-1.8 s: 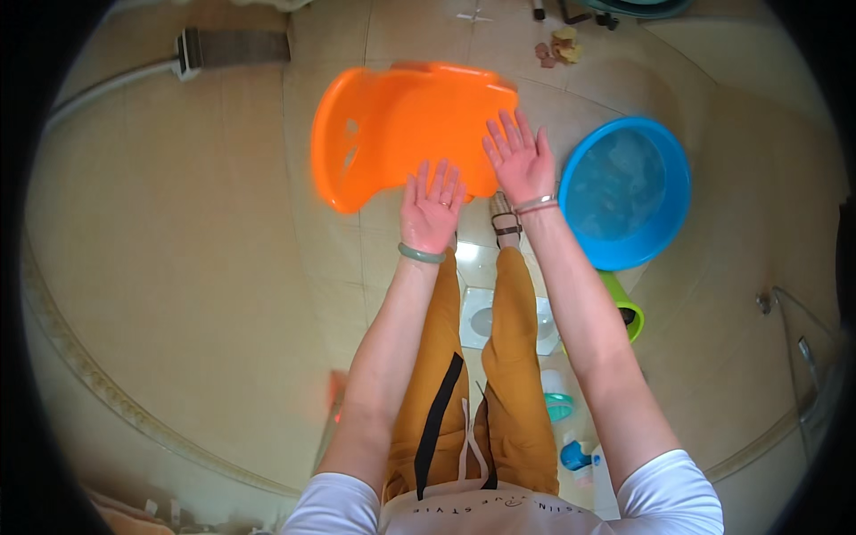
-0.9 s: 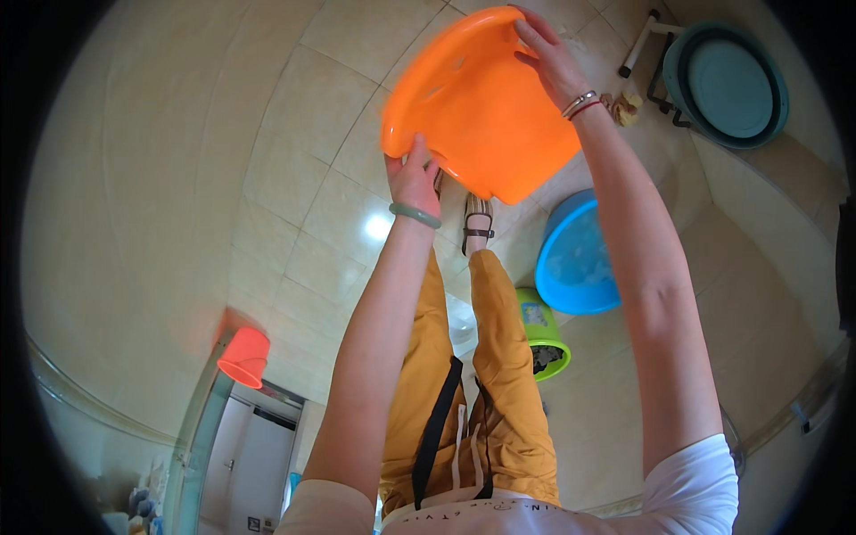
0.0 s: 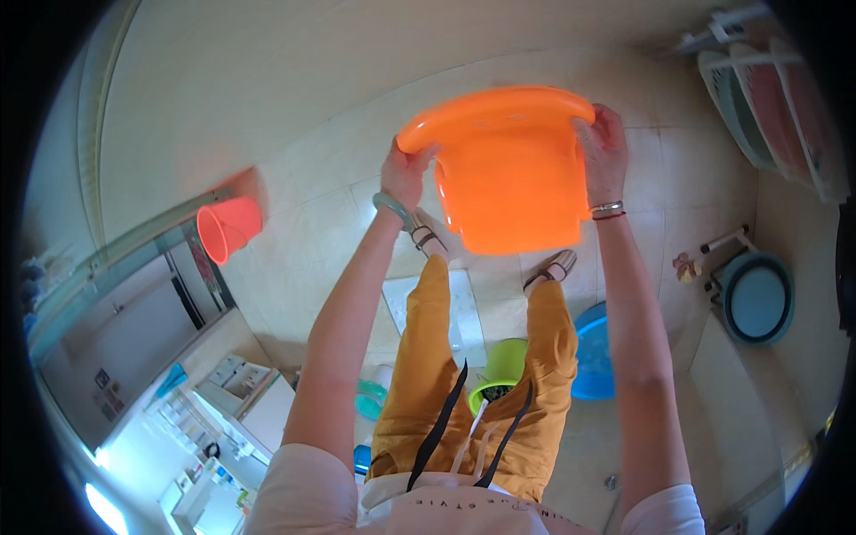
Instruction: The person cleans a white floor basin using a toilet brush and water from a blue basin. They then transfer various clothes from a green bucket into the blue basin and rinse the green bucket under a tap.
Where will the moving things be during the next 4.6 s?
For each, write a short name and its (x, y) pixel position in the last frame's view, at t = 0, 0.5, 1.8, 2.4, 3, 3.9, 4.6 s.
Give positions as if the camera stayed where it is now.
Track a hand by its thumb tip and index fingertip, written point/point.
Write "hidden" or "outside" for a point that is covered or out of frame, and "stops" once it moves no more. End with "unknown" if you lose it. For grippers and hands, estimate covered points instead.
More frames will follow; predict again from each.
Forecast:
orange plastic chair: (506, 167) (341, 180) (335, 171) (344, 163) (332, 137) stops
green bucket with clothes: (500, 374) (500, 374) (500, 374) (500, 374) (500, 374) (500, 374) (528, 393)
left hand: (434, 145)/(424, 135) (272, 178)/(274, 178) (290, 158)/(285, 162) (297, 179)/(308, 173) (375, 326)/(370, 314) (511, 379)/(504, 375) (552, 385)/(555, 380)
right hand: (571, 122)/(585, 112) (327, 137)/(336, 128) (325, 142)/(333, 142) (330, 131)/(339, 129) (340, 280)/(355, 287) (461, 386)/(477, 378) (514, 383)/(511, 383)

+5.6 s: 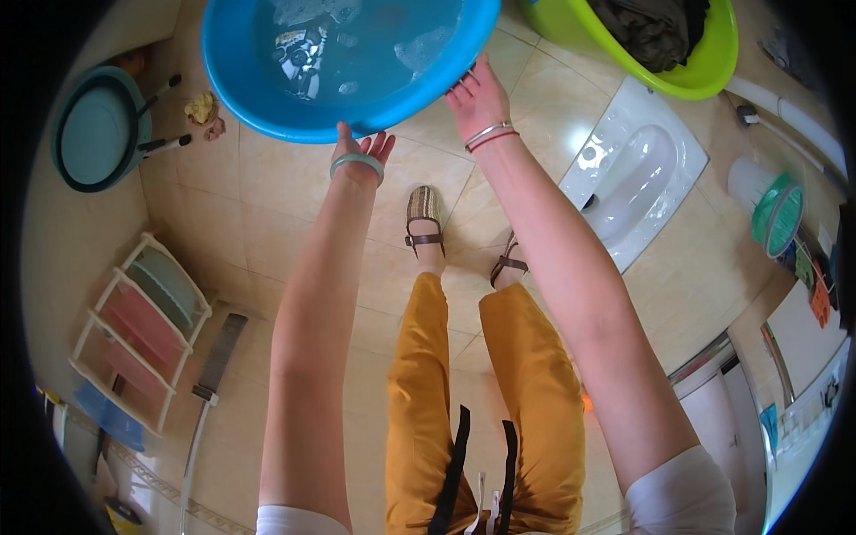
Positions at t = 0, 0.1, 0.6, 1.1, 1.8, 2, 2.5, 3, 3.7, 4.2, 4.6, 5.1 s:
blue plastic basin: (348, 47) (346, 53) (368, 76) (430, 132) (515, 192) (526, 206) (539, 217) (540, 219) (547, 220) (534, 220) (541, 216) (519, 212)
white toilet brush: (789, 144) (789, 144) (789, 144) (789, 144) (789, 144) (789, 144) (789, 144) (789, 144) (789, 144) (789, 144) (783, 146) (647, 231)
left hand: (340, 122)/(351, 135) (335, 118)/(354, 119) (345, 153)/(357, 152) (342, 203)/(344, 207) (377, 163)/(354, 165) (385, 193)/(364, 199) (431, 219)/(403, 228) (443, 225)/(407, 217) (452, 230)/(416, 217) (454, 235)/(413, 216) (468, 233)/(425, 215) (447, 227)/(411, 208)
right hand: (482, 52)/(468, 56) (467, 53)/(454, 57) (462, 108)/(457, 110) (526, 201)/(521, 199) (593, 244)/(582, 247) (602, 241)/(593, 244) (603, 238)/(589, 242) (601, 242)/(603, 233) (621, 245)/(615, 237) (811, 174)/(795, 148) (823, 174)/(812, 150) (646, 289)/(654, 274)

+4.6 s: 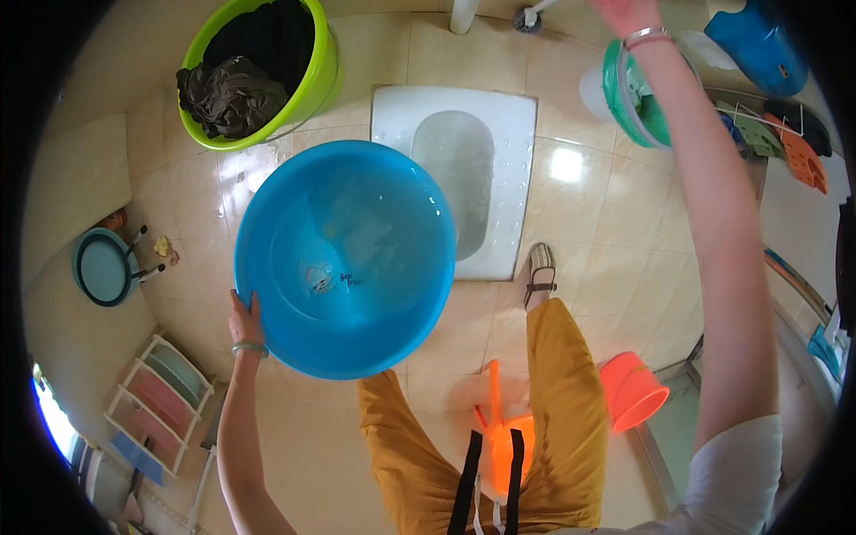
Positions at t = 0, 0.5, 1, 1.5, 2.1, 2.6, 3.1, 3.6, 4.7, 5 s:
blue plastic basin: (345, 258) (340, 261) (330, 243) (345, 248) stops
white toilet brush: (546, 7) (472, 222) (458, 222) (451, 221) (436, 201) (432, 246) (457, 268) (458, 273) (441, 187) (434, 277)
left hand: (252, 293)/(235, 290) (247, 293)/(233, 287) (233, 256)/(218, 257) (384, 291)/(376, 273) (453, 247)/(457, 256) (448, 273)/(449, 281) (463, 280)/(455, 283) (468, 288)/(459, 293) (455, 227)/(445, 230) (456, 285)/(452, 295)
right hand: outside (497, 281)/(503, 262) (456, 285)/(461, 282) (462, 275)/(456, 284) (454, 281)/(458, 267) (453, 304)/(452, 291) (458, 315)/(461, 307) (457, 324)/(458, 325) (453, 267)/(452, 265) (459, 320)/(457, 316)

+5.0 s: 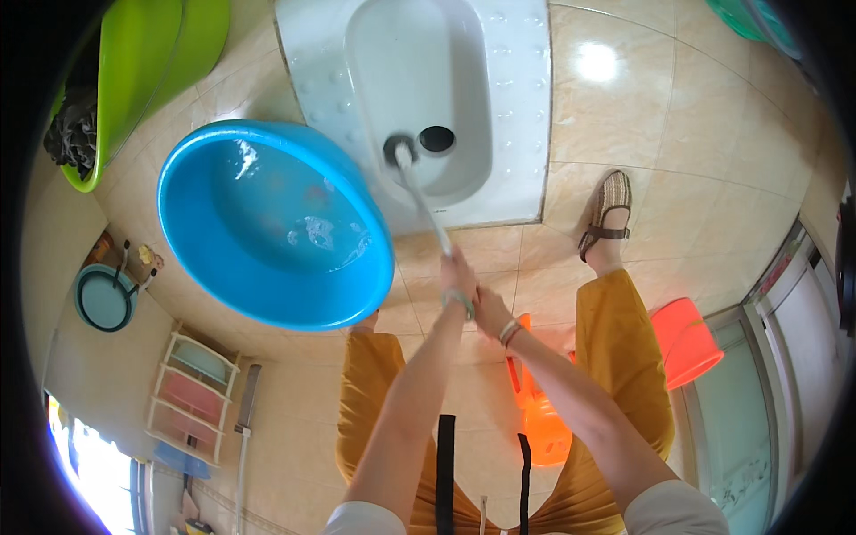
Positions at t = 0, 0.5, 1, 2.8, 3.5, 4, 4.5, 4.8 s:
white toilet brush: (431, 221) (471, 192) (474, 162) (476, 200) (469, 107) (497, 207) (531, 74) (535, 201)
left hand: (460, 232)/(460, 243) (488, 221)/(475, 221) (485, 197)/(475, 203) (489, 217)/(478, 220) (471, 141)/(471, 162) (506, 239)/(514, 260) (543, 132)/(547, 160) (547, 229)/(539, 242)
right hand: (467, 283)/(466, 274) (477, 270)/(467, 278) (477, 249)/(472, 250) (489, 277)/(481, 275) (471, 212)/(463, 223) (520, 304)/(510, 318) (542, 218)/(536, 219) (537, 299)/(533, 291)

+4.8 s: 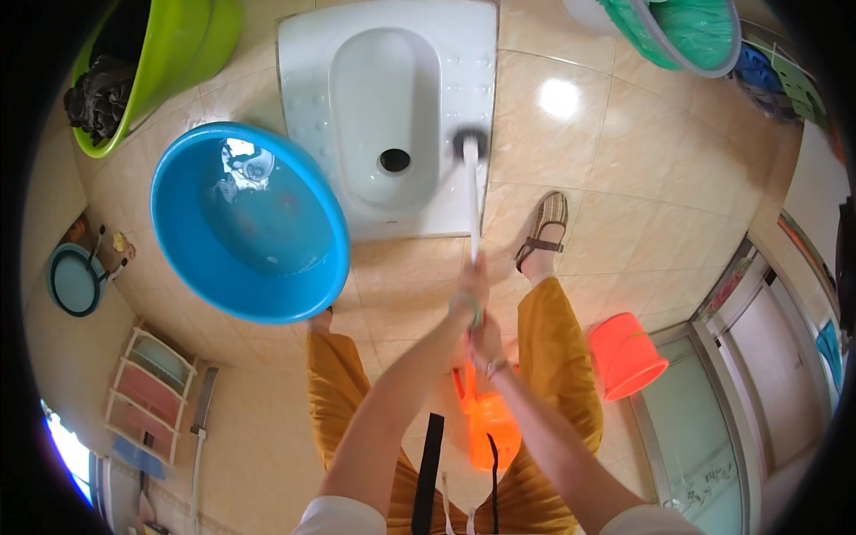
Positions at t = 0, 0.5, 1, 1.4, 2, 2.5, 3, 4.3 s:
blue plastic basin: (250, 222) (250, 222) (250, 222) (250, 222) (251, 216) (234, 220) (213, 221) (214, 224)
white toilet brush: (473, 217) (500, 180) (426, 89) (363, 75) (366, 101) (351, 176) (410, 255) (508, 178)
left hand: (482, 239)/(477, 253) (508, 202)/(499, 218) (456, 124)/(459, 142) (378, 93)/(400, 122) (343, 247)/(358, 236) (319, 255)/(327, 239) (285, 248)/(295, 232) (557, 236)/(555, 247)
right hand: (473, 301)/(471, 296) (488, 267)/(480, 271) (460, 198)/(455, 204) (408, 164)/(406, 161) (405, 165)/(417, 175) (390, 243)/(403, 251) (463, 296)/(478, 300) (563, 274)/(567, 270)

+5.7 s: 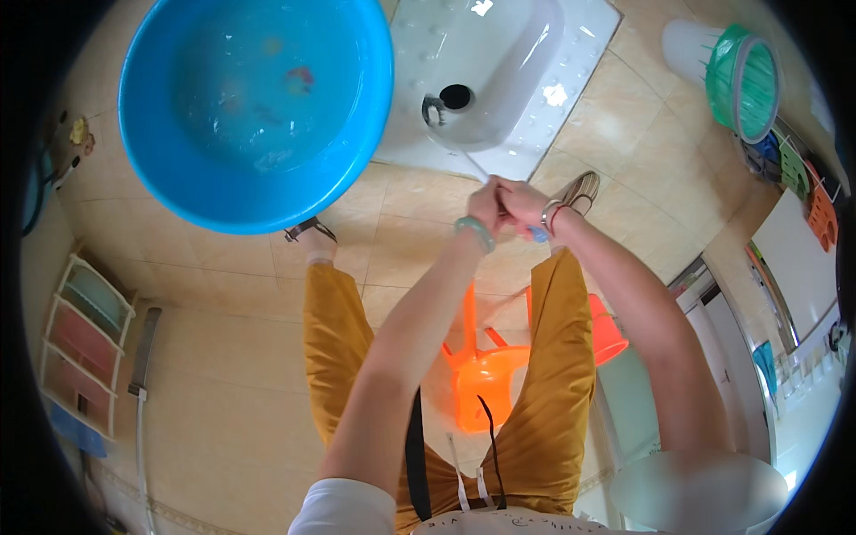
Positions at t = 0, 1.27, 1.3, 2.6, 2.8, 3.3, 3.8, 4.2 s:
white toilet brush: (475, 163) (529, 128) (522, 141) (451, 90) (435, 158) (460, 109) (463, 80) (440, 125)
left hand: (505, 175)/(519, 182) (494, 192)/(499, 192) (502, 193)/(506, 193) (442, 123)/(431, 116) (452, 185)/(444, 180) (260, 103)/(267, 103) (208, 131)/(204, 121) (369, 15)/outside
right hand: (509, 190)/(499, 184) (569, 160)/(547, 136) (554, 168)/(534, 147) (441, 152)/(439, 155) (443, 225)/(437, 230) (383, 121)/(389, 137) (399, 119)/(407, 131) (386, 164)/(387, 168)

